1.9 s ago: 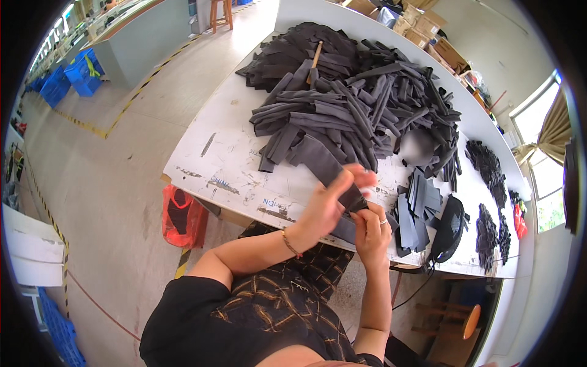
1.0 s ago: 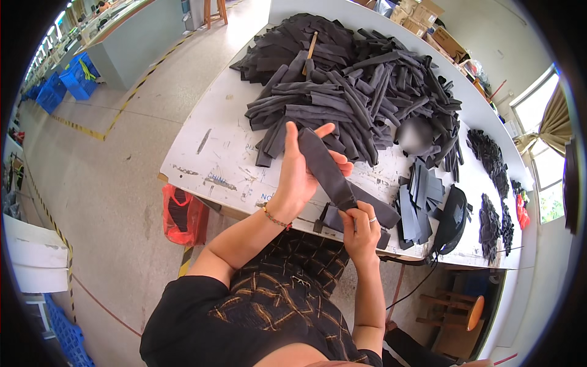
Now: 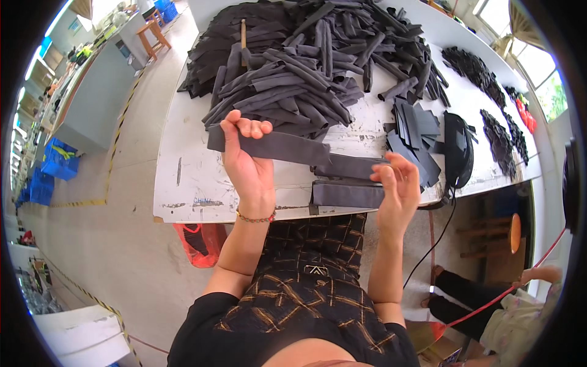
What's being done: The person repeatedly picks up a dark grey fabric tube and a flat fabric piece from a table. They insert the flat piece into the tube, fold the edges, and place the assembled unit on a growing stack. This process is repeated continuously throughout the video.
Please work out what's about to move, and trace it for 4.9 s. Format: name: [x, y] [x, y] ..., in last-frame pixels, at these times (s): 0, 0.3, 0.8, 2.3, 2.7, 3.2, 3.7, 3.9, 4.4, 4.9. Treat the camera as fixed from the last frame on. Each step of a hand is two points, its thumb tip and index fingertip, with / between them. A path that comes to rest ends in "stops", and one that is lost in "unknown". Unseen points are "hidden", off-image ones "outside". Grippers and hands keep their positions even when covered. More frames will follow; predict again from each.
dark grey fabric tube: [269, 145] [316, 159] [335, 154] [360, 171] [355, 167] [363, 159] [351, 165] stops
left hand: [222, 125]/[240, 114] [248, 124]/[263, 119] [270, 127]/[294, 119] [320, 162]/[319, 143] [318, 161]/[320, 147] [342, 174]/[345, 158] [344, 182]/[345, 158] [316, 149]/[321, 135] [260, 107]/[253, 108] [283, 125]/[290, 126]
right hand: [377, 169]/[381, 159] [347, 164]/[341, 166] [348, 176]/[357, 172] [392, 163]/[396, 160] [383, 162]/[388, 159] [354, 175]/[363, 150] [343, 186]/[352, 154] [351, 184]/[359, 149] [401, 167]/[407, 158] [404, 170]/[404, 168]

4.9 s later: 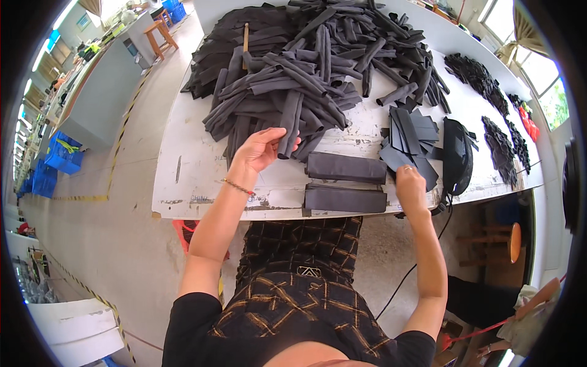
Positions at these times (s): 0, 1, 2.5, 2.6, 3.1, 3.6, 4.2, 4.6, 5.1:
dark grey fabric tube: [290, 124] [288, 128] [281, 134] [282, 134] [281, 141] [282, 139] [313, 153] [342, 166] [344, 167]
flat dark fabric strip: [400, 163] [353, 155] [325, 165] hidden hidden hidden hidden hidden hidden
left hand: [281, 128]/[287, 129] [298, 126]/[311, 116] [312, 135]/[328, 130] [294, 124]/[312, 118] [303, 141]/[321, 135] [288, 130]/[311, 117] [280, 133]/[285, 129] [241, 123]/[240, 118] [228, 127]/[228, 130]
right hand: [402, 176]/[402, 174] [365, 167]/[357, 150] [325, 174]/[332, 163] [328, 177]/[334, 170] [326, 178]/[332, 173] [343, 162]/[350, 162] [358, 162]/[364, 164] [377, 158]/[378, 163] [411, 165]/[413, 164]

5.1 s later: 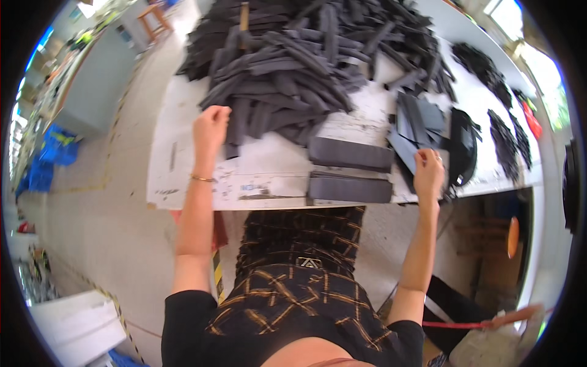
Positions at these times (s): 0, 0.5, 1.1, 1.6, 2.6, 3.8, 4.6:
dark grey fabric tube: hidden hidden [244, 126] [286, 114] [335, 53] [318, 101] [324, 113]
flat dark fabric strip: hidden hidden [413, 159] [363, 156] [384, 81] [360, 127] [397, 138]
flat dark fabric strip: hidden hidden hidden [366, 159] [421, 124] [417, 121] [417, 121]
left hand: [226, 109]/[225, 112] [233, 112]/[233, 112] [238, 122]/[250, 113] [297, 109]/[302, 104] [363, 66]/[359, 63] [347, 103]/[343, 104] [333, 110]/[338, 96]
right hand: [418, 154]/[420, 154] [407, 164]/[409, 160] [406, 157]/[422, 158] [356, 170]/[368, 140] [420, 149]/[433, 134] [417, 139]/[429, 134] [386, 150]/[402, 143]

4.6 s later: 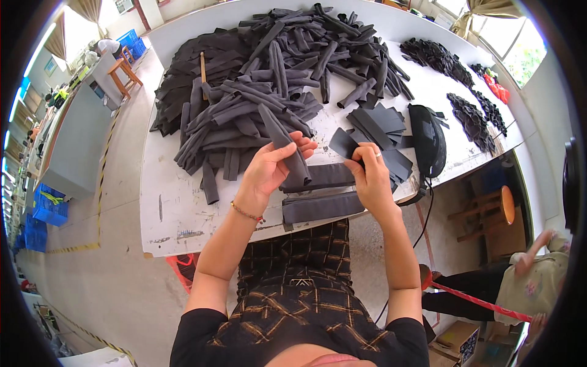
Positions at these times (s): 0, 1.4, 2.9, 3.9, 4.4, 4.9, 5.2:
dark grey fabric tube: [284, 145] [281, 142] [260, 154] [265, 165] [260, 169] [239, 160] [278, 166]
flat dark fabric strip: [353, 150] [337, 168] [310, 179] hidden hidden hidden hidden
left hand: [291, 141]/[295, 127] [318, 153]/[316, 128] [293, 155]/[307, 155] [280, 157]/[301, 155] [285, 162]/[303, 160] [240, 149]/[266, 144] [248, 153]/[263, 145]
right hand: [346, 164]/[358, 154] [334, 181]/[342, 158] [313, 192]/[315, 180] [319, 190]/[321, 185] [314, 191]/[314, 186] [358, 167]/[355, 161] [323, 173]/[325, 174]

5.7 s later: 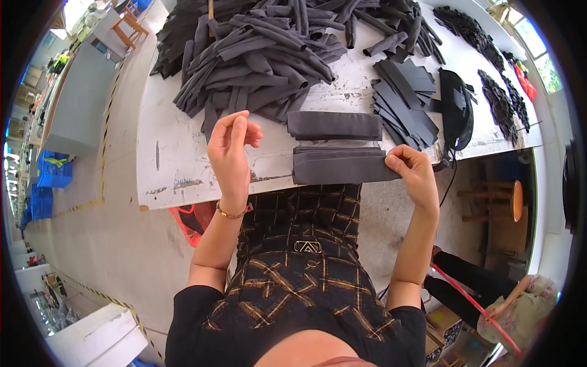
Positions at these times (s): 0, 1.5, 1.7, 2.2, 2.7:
dark grey fabric tube: [347, 167] [332, 157] stops
left hand: [241, 120]/[248, 114] [296, 132]/[287, 112] [266, 120]/[271, 113] [279, 122]/[286, 114] [217, 112]/[221, 108]
right hand: [388, 155]/[388, 159] [336, 155]/[343, 119] [351, 136]/[355, 104] [352, 132]/[347, 108] [355, 133]/[349, 110]

